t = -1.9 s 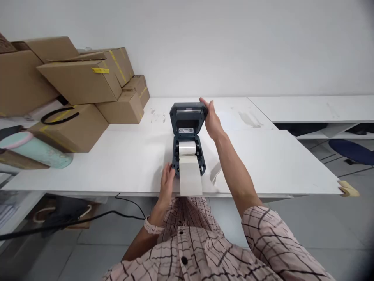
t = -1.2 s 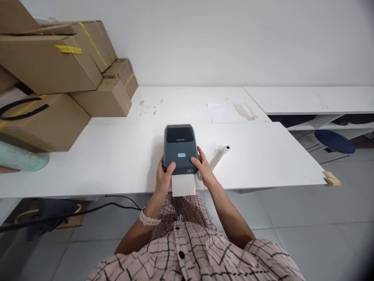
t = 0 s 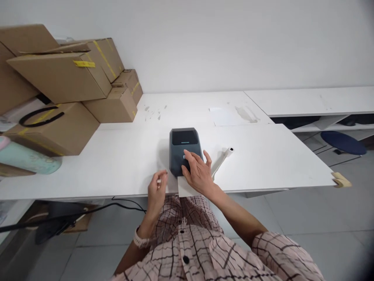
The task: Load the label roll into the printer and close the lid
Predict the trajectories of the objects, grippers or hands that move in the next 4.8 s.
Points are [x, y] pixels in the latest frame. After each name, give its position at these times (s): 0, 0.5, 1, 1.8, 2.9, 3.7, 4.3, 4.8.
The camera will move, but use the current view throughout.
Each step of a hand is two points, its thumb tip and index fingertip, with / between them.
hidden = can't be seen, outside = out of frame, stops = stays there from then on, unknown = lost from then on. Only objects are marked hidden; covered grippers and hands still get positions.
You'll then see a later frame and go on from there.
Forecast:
dark grey label printer with hinged lid: [185, 151] [185, 152] [186, 148] [185, 137] stops
wide white label roll: [184, 147] [184, 147] [184, 147] [184, 147] [215, 132] [215, 136] stops
narrow white label roll: [229, 151] [229, 151] [229, 151] [229, 151] [229, 151] [229, 151] [184, 149] [182, 154]
left hand: [166, 174]/[167, 172] [170, 164]/[167, 155] [164, 155]/[167, 145] [173, 152]/[172, 145] [172, 154]/[174, 142] [172, 153]/[169, 142] [174, 153]/[167, 142] [177, 152]/[172, 142]
right hand: [184, 165]/[183, 149] [203, 163]/[205, 151] [208, 154]/[205, 142] [183, 122]/[183, 106] [215, 135]/[212, 117] [233, 150]/[230, 139] [182, 151]/[177, 146] [184, 160]/[180, 159]

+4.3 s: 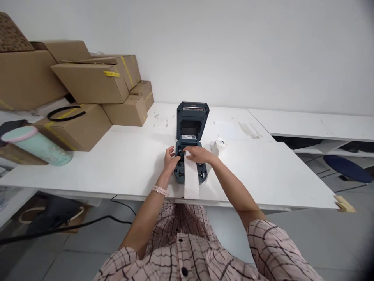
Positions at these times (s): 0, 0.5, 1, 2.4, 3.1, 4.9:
dark grey label printer with hinged lid: [191, 144] [190, 143] [190, 144] [191, 143] [191, 142] [191, 157]
left hand: [180, 158]/[174, 148] [182, 158]/[178, 148] [184, 157]/[180, 149] [185, 157]/[180, 149] [185, 156]/[177, 148] [177, 165]/[167, 157]
right hand: [188, 157]/[183, 152] [189, 166]/[185, 164] [188, 174]/[182, 169] [192, 190]/[181, 177] [191, 198]/[182, 181] [198, 161]/[205, 147]

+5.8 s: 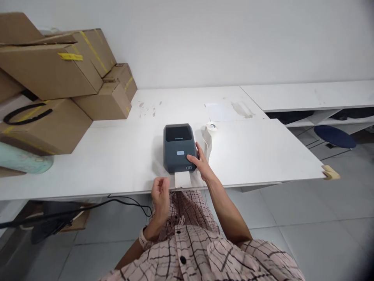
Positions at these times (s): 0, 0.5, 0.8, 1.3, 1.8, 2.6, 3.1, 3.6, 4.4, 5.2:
dark grey label printer with hinged lid: [179, 148] [179, 147] [178, 147] [179, 144] [179, 134] [178, 132] stops
wide white label roll: [211, 130] [211, 130] [211, 130] [211, 130] [211, 130] [211, 130] [211, 130] [208, 125] [177, 143] [178, 143]
narrow white label roll: hidden hidden hidden hidden [179, 149] [230, 153] [222, 150] stops
left hand: [168, 174]/[166, 180] [175, 178]/[171, 190] [164, 161]/[161, 154] [157, 149]/[161, 138] [172, 147]/[165, 134] [168, 150]/[165, 135] [168, 150]/[164, 133] [169, 150]/[161, 133] [168, 150]/[162, 133] [170, 148]/[162, 138]
right hand: [188, 154]/[196, 142] [184, 159]/[183, 142] [177, 158]/[173, 148] [194, 149]/[199, 130] [183, 114]/[181, 102] [230, 156]/[224, 149] [228, 142]/[226, 128] [207, 129]/[204, 128] [178, 151]/[172, 141] [175, 170]/[174, 157]

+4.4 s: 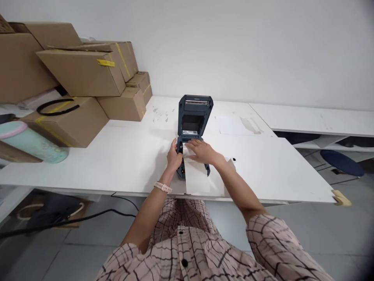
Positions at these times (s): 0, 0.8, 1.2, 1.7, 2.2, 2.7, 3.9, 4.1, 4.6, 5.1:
dark grey label printer with hinged lid: [192, 138] [193, 138] [193, 138] [195, 147] [193, 153] [193, 154] [194, 155] [194, 155] [196, 150] [193, 139]
left hand: [180, 155]/[175, 139] [182, 154]/[175, 143] [190, 171]/[175, 160] [176, 165]/[171, 158] [191, 160]/[181, 152] [187, 170]/[176, 160] [181, 168]/[173, 158] [177, 167]/[175, 157] [176, 142]/[177, 134] [180, 154]/[177, 148]
right hand: [190, 158]/[185, 147] [187, 176]/[186, 162] [212, 137]/[209, 122] [224, 126]/[209, 121] [206, 163]/[206, 153] [207, 164]/[208, 153] [208, 169]/[213, 156] [212, 171]/[210, 161] [214, 147]/[217, 133] [204, 112]/[214, 99]

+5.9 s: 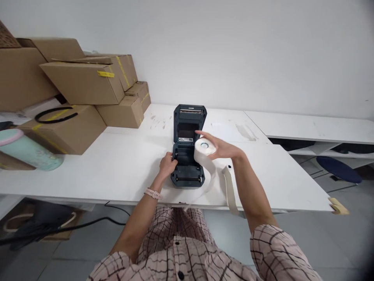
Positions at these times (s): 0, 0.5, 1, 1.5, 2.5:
wide white label roll: [203, 150] [214, 153] stops
narrow white label roll: [228, 169] [228, 169] [233, 160] [187, 159] [187, 163]
right hand: [205, 159]/[196, 132] [220, 157]/[218, 140] [234, 168]/[222, 158] [185, 161]/[180, 154] [188, 178]/[181, 174]

